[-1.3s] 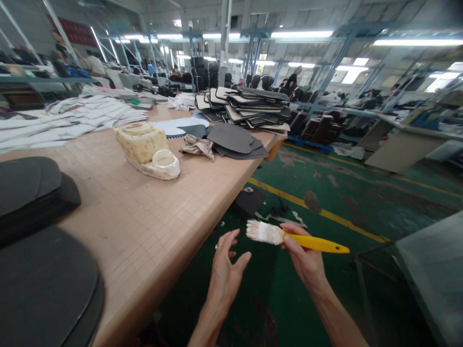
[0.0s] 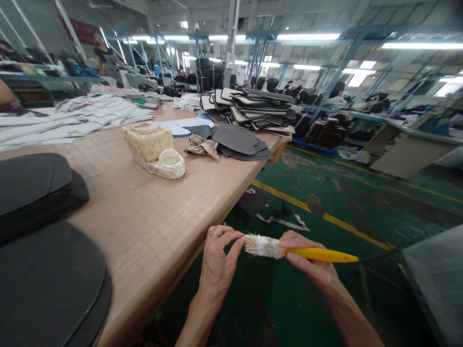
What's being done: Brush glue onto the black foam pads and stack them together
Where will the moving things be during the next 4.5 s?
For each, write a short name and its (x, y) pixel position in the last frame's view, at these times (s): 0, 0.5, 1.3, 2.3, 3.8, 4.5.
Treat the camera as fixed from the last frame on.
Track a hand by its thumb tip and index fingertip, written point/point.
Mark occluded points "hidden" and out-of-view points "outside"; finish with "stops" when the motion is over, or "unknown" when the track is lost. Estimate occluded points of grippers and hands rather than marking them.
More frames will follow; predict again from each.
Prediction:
yellow-handled glue brush: (298, 252) (296, 250) (287, 235) (279, 237) (274, 243) (276, 251)
left hand: (242, 237)/(246, 237) (239, 241)/(243, 247) (252, 249)/(253, 236) (241, 241)/(245, 250) (253, 254)/(249, 263) (247, 257)/(242, 261)
right hand: (288, 256)/(286, 246) (293, 253)/(288, 243) (288, 227)/(287, 242) (284, 228)/(282, 241) (274, 239)/(270, 233) (264, 244)/(266, 234)

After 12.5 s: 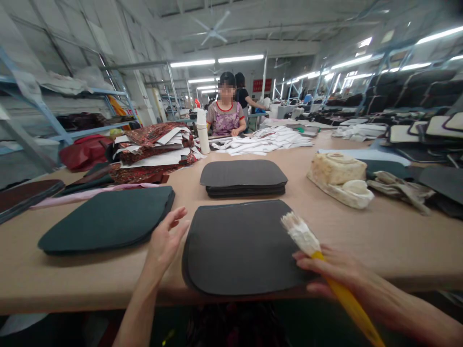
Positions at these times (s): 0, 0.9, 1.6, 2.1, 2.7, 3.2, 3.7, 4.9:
yellow-handled glue brush: (324, 268) (318, 248) hidden hidden (248, 211) (219, 210) (225, 202) (215, 201)
black foam pad: (245, 243) (247, 251) (245, 248) (237, 241) (238, 241) (232, 238) (222, 224) (226, 234)
left hand: (189, 221)/(186, 209) (252, 269)/(243, 236) (208, 225)/(204, 218) (201, 207)/(203, 207) (200, 207)/(203, 202) (200, 211)/(205, 203) unknown
right hand: (308, 280)/(294, 268) (295, 248)/(289, 242) unknown

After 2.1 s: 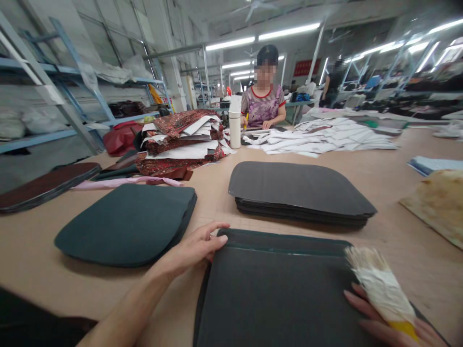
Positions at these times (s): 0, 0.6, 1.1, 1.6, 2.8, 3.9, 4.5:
yellow-handled glue brush: hidden (318, 272) (260, 251) (280, 256) (254, 237) (251, 231) outside
black foam pad: (286, 310) (289, 315) (283, 315) (273, 307) (273, 308) (275, 309) (292, 317)

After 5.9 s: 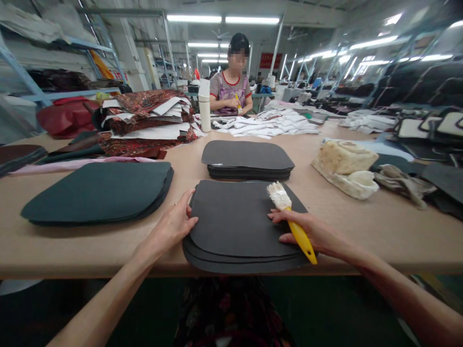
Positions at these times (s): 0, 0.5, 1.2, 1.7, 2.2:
yellow-handled glue brush: (292, 222) (351, 220) (291, 206) (285, 208) (280, 210)
left hand: (196, 217)/(196, 191) (200, 213)/(203, 205) (187, 228)/(196, 219) (232, 205)/(228, 189) (209, 215)/(202, 195)
right hand: (279, 240)/(273, 225) (325, 219)/(323, 217) (276, 216)/(272, 208) unknown

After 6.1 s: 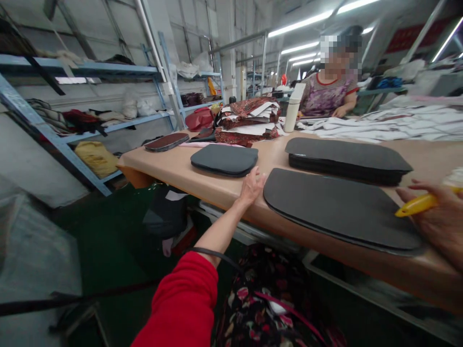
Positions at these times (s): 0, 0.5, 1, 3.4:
yellow-handled glue brush: hidden (448, 197) (446, 195) (435, 194)
left hand: (264, 174)/(259, 166) (283, 284)/(282, 277) (269, 313)/(275, 313) (267, 292)/(275, 281)

